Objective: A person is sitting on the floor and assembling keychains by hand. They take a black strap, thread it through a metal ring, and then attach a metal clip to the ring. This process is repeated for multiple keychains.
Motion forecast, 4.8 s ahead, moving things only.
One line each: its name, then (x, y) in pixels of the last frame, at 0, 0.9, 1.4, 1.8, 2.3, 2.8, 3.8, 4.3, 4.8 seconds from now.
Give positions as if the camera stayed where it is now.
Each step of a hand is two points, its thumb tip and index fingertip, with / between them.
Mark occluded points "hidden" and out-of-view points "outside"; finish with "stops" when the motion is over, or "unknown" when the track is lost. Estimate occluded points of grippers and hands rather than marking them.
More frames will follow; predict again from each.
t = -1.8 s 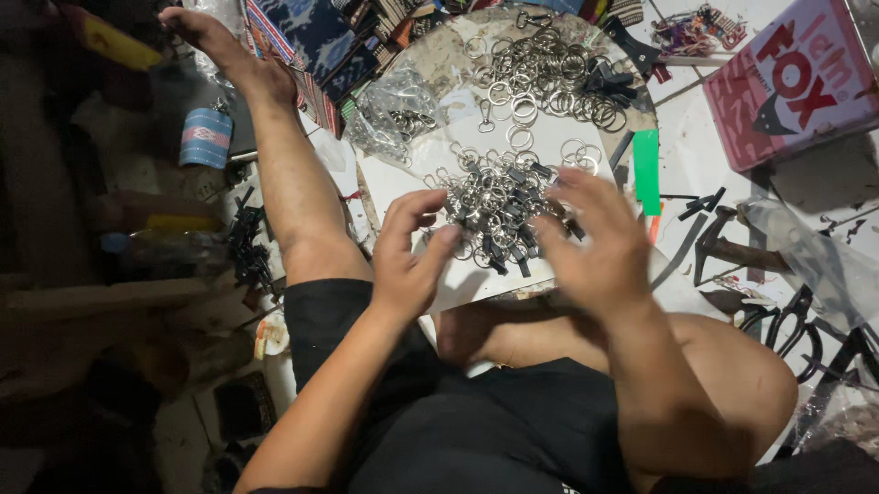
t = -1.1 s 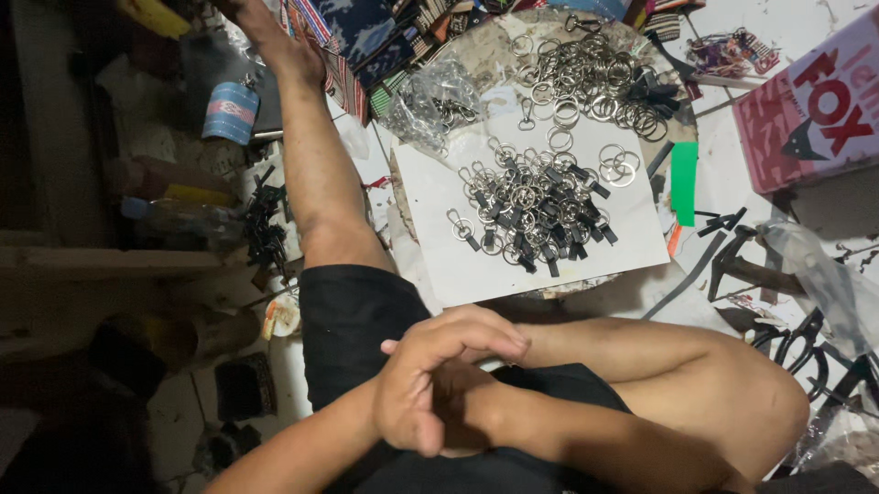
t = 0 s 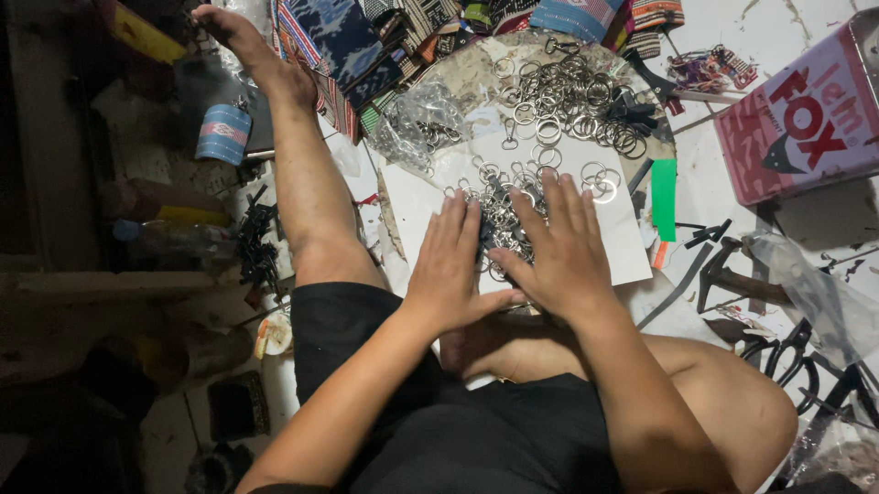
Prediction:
bunch of short black straps: hidden hidden hidden hidden hidden hidden (281, 271) (308, 250) (428, 230)
left hand: (523, 304)/(476, 204) (388, 269)/(388, 255) (256, 295)/(252, 289) (280, 282)/(265, 286) (266, 296)/(251, 278) (281, 285)/(267, 280) (289, 286)/(274, 268) (313, 261)/(308, 241) (428, 259)/(422, 223)
right hand: (492, 253)/(516, 192) (518, 234)/(528, 218) (533, 217)/(542, 206) (534, 220)/(543, 208) stops

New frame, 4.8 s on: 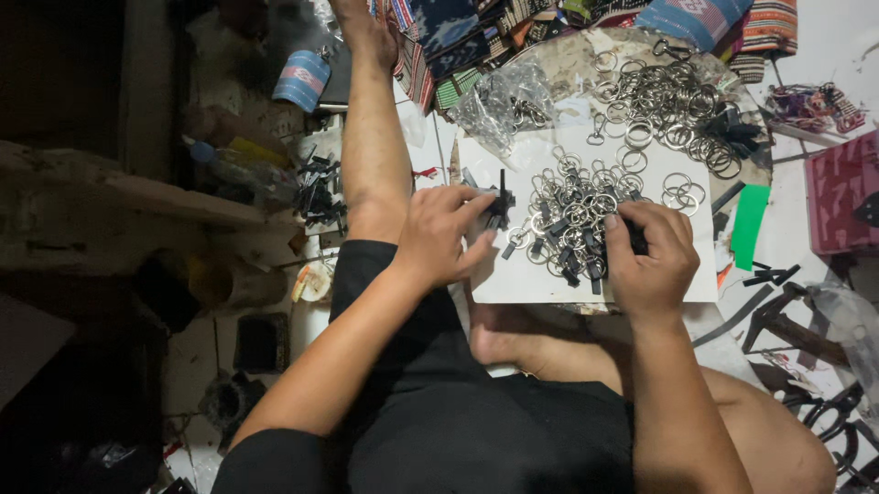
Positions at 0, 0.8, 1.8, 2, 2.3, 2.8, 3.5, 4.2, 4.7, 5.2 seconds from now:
pile of assembled keychains: (577, 220) (577, 220) (577, 220) (577, 220) (577, 220) (577, 220) (575, 216) (574, 220) (603, 221) (592, 233)
bunch of short black straps: (499, 204) (505, 208) (505, 209) (503, 185) (498, 179) (498, 179) (503, 187) (489, 186) stops
left hand: (491, 233)/(493, 197) (501, 221)/(503, 210) (501, 222)/(501, 198) (499, 201)/(495, 187) (530, 229)/(527, 205) (516, 215)/(514, 207) (511, 184)/(510, 169) (535, 244)/(543, 222) (618, 256)/(601, 188) (617, 285)/(610, 202)
right hand: (612, 213)/(621, 210) (523, 217)/(534, 205) (591, 214)/(591, 203) (615, 210)/(618, 197) (553, 232)/(572, 204) (531, 253)/(542, 217) (547, 270)/(591, 196) (551, 261)/(578, 206) (556, 272)/(594, 209) (557, 277)/(596, 229)

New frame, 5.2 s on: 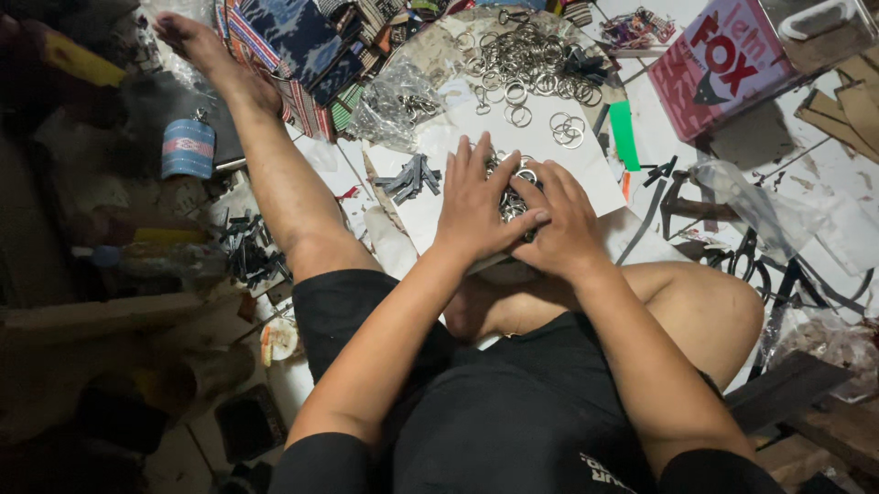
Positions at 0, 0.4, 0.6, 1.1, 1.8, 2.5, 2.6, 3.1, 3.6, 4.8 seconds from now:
pile of assembled keychains: (512, 189) (541, 195) (550, 196) (560, 204) (569, 225) (556, 236) (563, 238) (539, 270) (530, 289) (530, 307)
left hand: (549, 222)/(516, 157) (555, 239)/(529, 156) (556, 247)/(540, 162) (557, 255)/(551, 161) (560, 260)/(569, 202) (566, 268)/(565, 219) (569, 270)/(569, 216) (578, 288)/(567, 251) (561, 320)/(550, 279) (542, 327)/(538, 285)
right hand: (500, 238)/(513, 183) (598, 233)/(615, 223) (618, 218)/(570, 219) (638, 192)/(559, 209) (613, 211)/(545, 199) (588, 214)/(545, 207) (589, 215)/(553, 212) (551, 250)/(533, 234) (563, 272)/(542, 253) (539, 285)/(521, 287)

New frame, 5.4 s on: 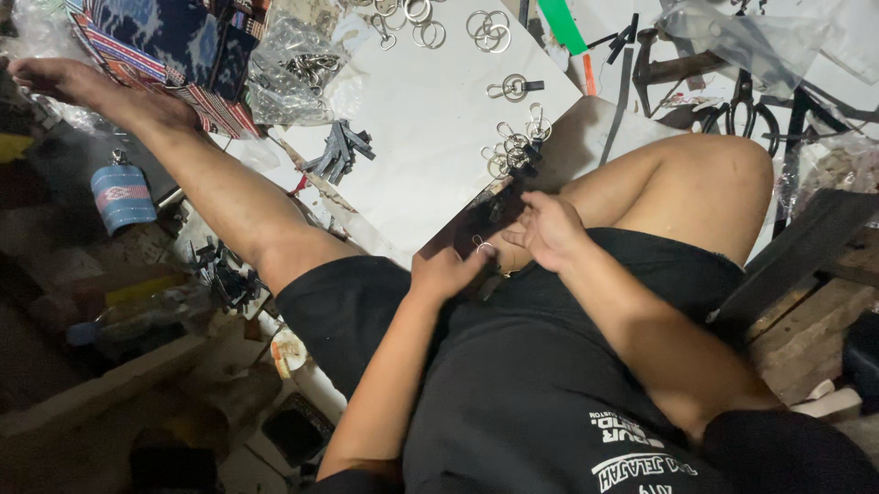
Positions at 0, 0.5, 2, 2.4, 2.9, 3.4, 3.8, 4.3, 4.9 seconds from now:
left hand: (491, 241)/(468, 253) (492, 216)/(456, 207) (478, 235)/(447, 215) (413, 214)/(418, 196) (360, 207)/(381, 164) (416, 220)/(433, 188) (486, 289)/(491, 268) (361, 186)/(342, 162) (360, 177)/(347, 165)
right hand: (520, 189)/(522, 196) (562, 143)/(573, 122) (487, 216)/(484, 211) (449, 199)/(450, 193) (378, 154)/(367, 141) (357, 149)/(331, 142) (360, 165)/(353, 158) (351, 151)/(357, 155) (363, 97)/(363, 103)

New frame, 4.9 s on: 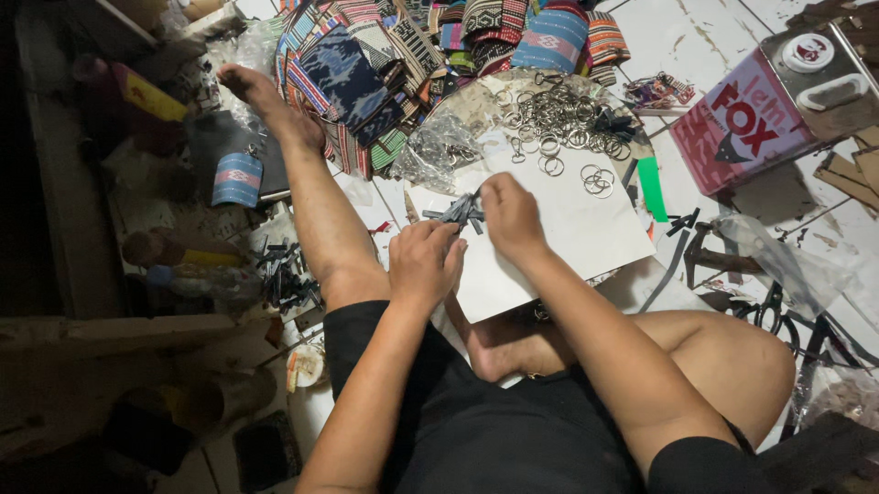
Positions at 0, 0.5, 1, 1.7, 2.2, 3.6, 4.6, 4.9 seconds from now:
single black strap: hidden (542, 184) (548, 204) (539, 231) (517, 236) (549, 231) (551, 220) (568, 213)
metal ring with clip: hidden hidden hidden hidden hidden hidden (506, 212) (548, 219)
left hand: (462, 243)/(456, 229) (457, 240)/(446, 233) (457, 227)/(458, 216) (537, 241)/(526, 215) (507, 230)/(499, 223) (477, 173)/(480, 141) (503, 211)/(491, 195) (545, 223)/(531, 213)
right hand: (489, 186)/(485, 191) (561, 177)/(560, 176) (567, 196)/(565, 194) (549, 223)/(545, 219) (536, 238)/(532, 228) (549, 236)/(549, 225) (561, 226)/(563, 217) (582, 224)/(586, 211)

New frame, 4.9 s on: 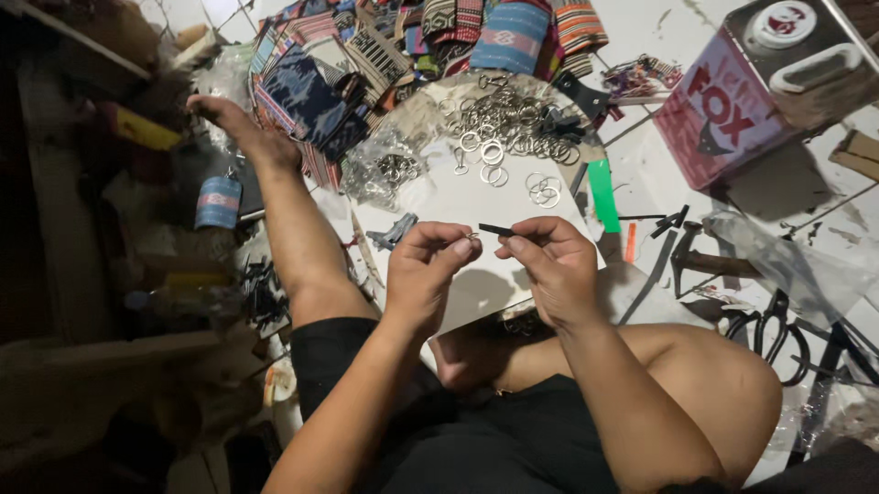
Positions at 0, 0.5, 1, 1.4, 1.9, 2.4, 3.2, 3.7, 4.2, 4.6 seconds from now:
single black strap: (497, 231) (487, 249) (478, 269) (474, 279) (466, 262) (469, 274) (470, 279) (468, 275) (468, 284) (452, 276)
metal ring with clip: (472, 239) (475, 250) (470, 268) (467, 282) (429, 278) (435, 279) (434, 283) hidden hidden hidden
left hand: (468, 243)/(456, 233) (466, 250)/(466, 241) (468, 262)/(473, 250) (466, 279)/(470, 270) (454, 268)/(446, 266) (457, 271)/(453, 265) (456, 276)/(460, 265) (458, 280)/(447, 269) (460, 286)/(450, 271) (444, 282)/(438, 269)
right hand: (511, 242)/(518, 227) (496, 252)/(497, 237) (484, 268)/(488, 254) (478, 281)/(483, 260) (479, 274)/(479, 255) (475, 278)/(481, 276) (479, 283)/(488, 283) (487, 269)/(489, 271) (475, 279)/(472, 277) (542, 214)/(555, 196)

